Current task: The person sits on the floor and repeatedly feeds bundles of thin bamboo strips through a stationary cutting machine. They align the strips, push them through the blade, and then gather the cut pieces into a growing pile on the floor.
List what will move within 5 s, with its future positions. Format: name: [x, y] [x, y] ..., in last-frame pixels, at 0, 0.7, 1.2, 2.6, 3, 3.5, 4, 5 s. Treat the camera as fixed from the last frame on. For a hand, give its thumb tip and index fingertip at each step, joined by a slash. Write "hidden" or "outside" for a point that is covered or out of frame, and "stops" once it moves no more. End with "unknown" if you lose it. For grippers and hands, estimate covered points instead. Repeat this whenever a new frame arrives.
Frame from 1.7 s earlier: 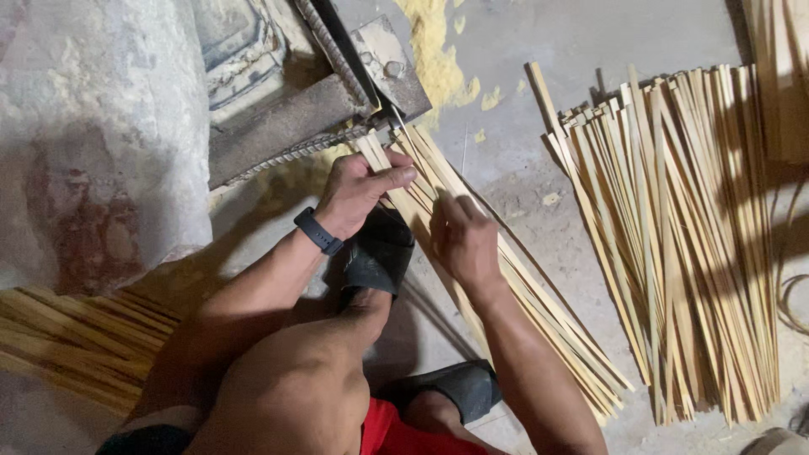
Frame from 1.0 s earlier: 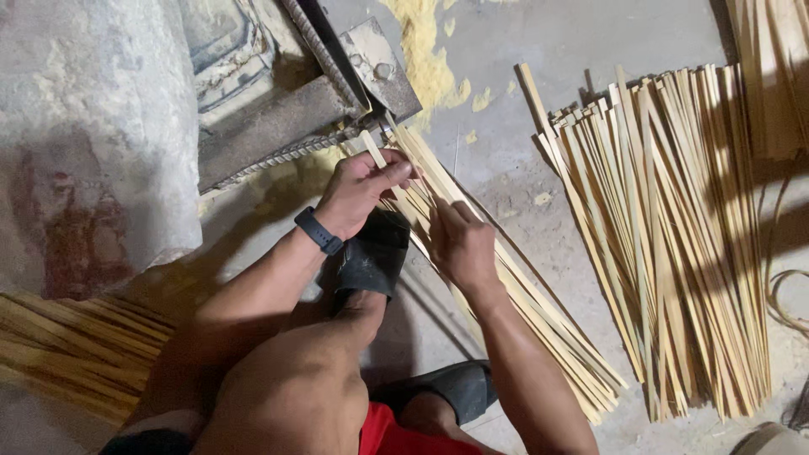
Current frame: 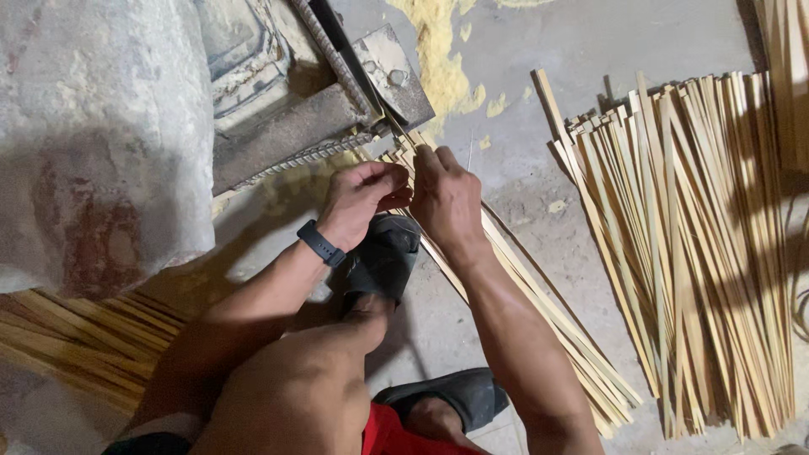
bundle of bamboo strips: [512, 284] [489, 290] [487, 305] [640, 276] [652, 292] outside outside hidden
left hand: [396, 174]/[404, 170] [449, 269]/[446, 261] [464, 291]/[457, 291] [620, 268]/[639, 202] [582, 248]/[585, 203] [282, 334]/[258, 301] [18, 374]/[23, 371] [362, 345]/[373, 316]
right hand: [420, 167]/[418, 157] [470, 303]/[504, 271] [489, 310]/[499, 300] unknown

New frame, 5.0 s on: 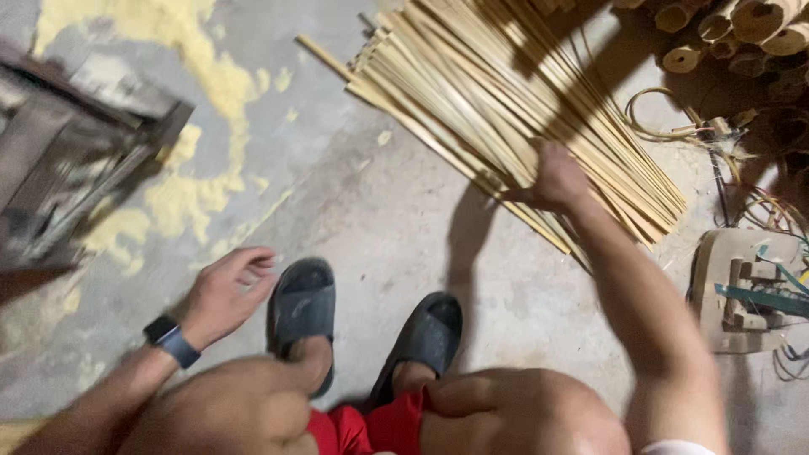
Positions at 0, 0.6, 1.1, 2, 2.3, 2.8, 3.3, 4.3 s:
bundle of long bamboo strips: [474, 145] [474, 145] [465, 157] [408, 160] [391, 165] [398, 101] [526, 110] [252, 186]
left hand: [269, 280]/[267, 252] [457, 160]/[454, 167] [459, 157]/[453, 159] [416, 162]/[411, 157] [396, 162]/[389, 145] [391, 75]/[398, 71] [740, 28]/outside [65, 51]/outside
right hand: [500, 201]/[534, 139] [492, 200]/[515, 153] [481, 215]/[510, 171] [466, 200]/[503, 163] [505, 164]/[525, 120] [416, 209]/[454, 129] [399, 214]/[388, 152] [389, 251]/[395, 217]

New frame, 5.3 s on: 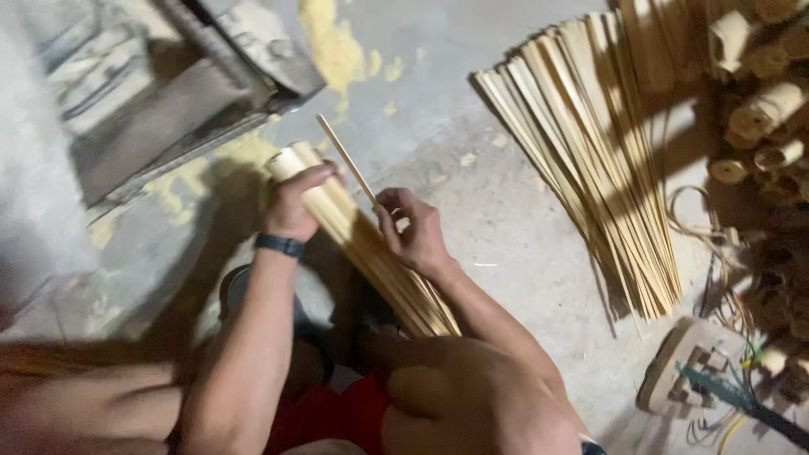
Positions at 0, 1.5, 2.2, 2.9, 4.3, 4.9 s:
bundle of long bamboo strips: [373, 253] [361, 227] stops
thin bamboo strip: [386, 217] [407, 178] [455, 151] stops
thin bamboo strip: hidden hidden [389, 180] [447, 195] stops
thin bamboo strip: hidden hidden hidden [386, 195] [446, 190] [446, 190]
left hand: [322, 174]/[323, 160] [310, 147]/[324, 139] [305, 144]/[315, 139] [319, 143]/[329, 138] [318, 139]/[328, 139] [319, 150]/[323, 143]
right hand: [380, 209]/[381, 198] [381, 156]/[374, 138] [357, 150]/[350, 137] [363, 166]/[358, 155] [365, 172]/[359, 154] [346, 142]/[339, 124]

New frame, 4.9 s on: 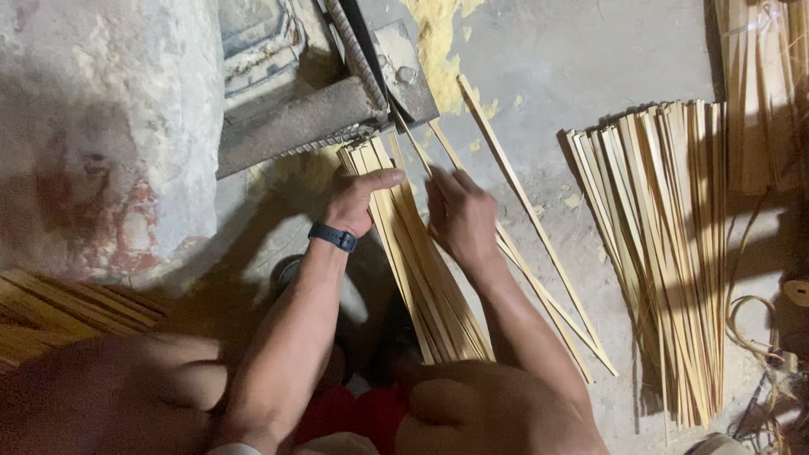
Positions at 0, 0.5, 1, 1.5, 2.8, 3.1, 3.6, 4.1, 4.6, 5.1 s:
right hand: [429, 181]/[428, 163] [440, 224]/[436, 211] [442, 205]/[436, 201] [414, 152]/[411, 148] [442, 212]/[438, 196] [439, 183]/[436, 174] [439, 198]/[437, 192] [439, 224]/[437, 209] [423, 166]/[422, 150] [443, 215]/[442, 202]

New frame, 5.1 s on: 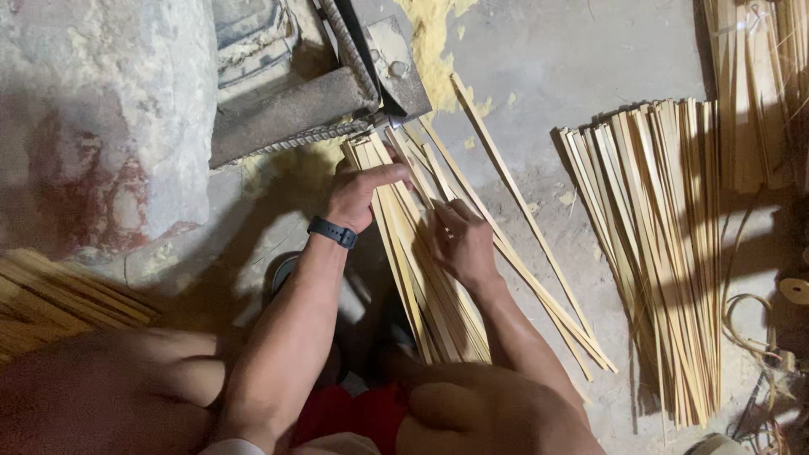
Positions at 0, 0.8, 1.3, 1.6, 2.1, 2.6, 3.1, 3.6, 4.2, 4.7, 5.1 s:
bundle of long bamboo strips: [417, 259] [386, 277] [392, 265] [408, 259] stops
left hand: [395, 175]/[397, 163] [346, 202]/[351, 184] [364, 189]/[367, 174] [390, 174]/[397, 167] [395, 165]/[398, 167] [386, 173]/[393, 165] [402, 170]/[404, 163] [385, 170]/[393, 161] [391, 179]/[393, 171] [403, 175]/[404, 171] [392, 173]/[401, 167]
right hand: [436, 210]/[436, 197] [458, 204]/[464, 187] [441, 223]/[439, 214] [438, 193]/[432, 179] [444, 207]/[442, 189] [414, 164]/[411, 155] [429, 217]/[434, 193] [412, 165]/[411, 140] [417, 171]/[415, 165] [431, 219]/[432, 203] [429, 178]/[427, 166]

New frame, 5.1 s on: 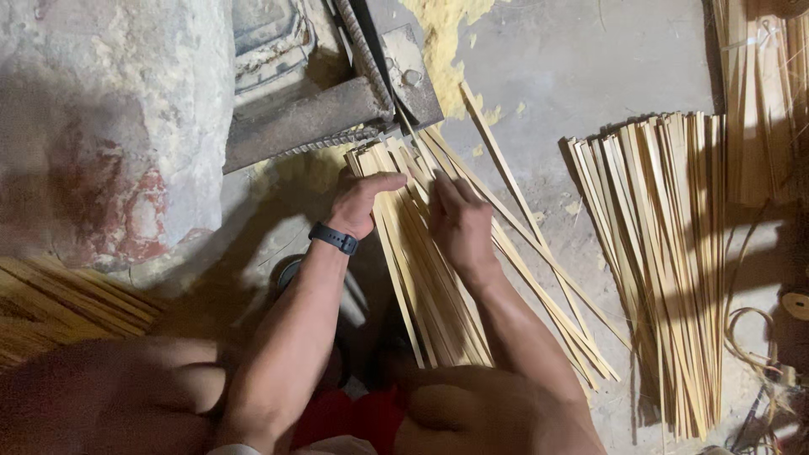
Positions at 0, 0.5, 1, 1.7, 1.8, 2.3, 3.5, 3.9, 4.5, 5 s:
right hand: [436, 185]/[434, 173] [448, 216]/[452, 197] [419, 171]/[421, 171] [431, 176]/[424, 183] [420, 162]/[413, 170] [442, 216]/[444, 193] [444, 199]/[442, 187] [435, 179]/[432, 162] [426, 161]/[422, 150] [442, 216]/[439, 203]

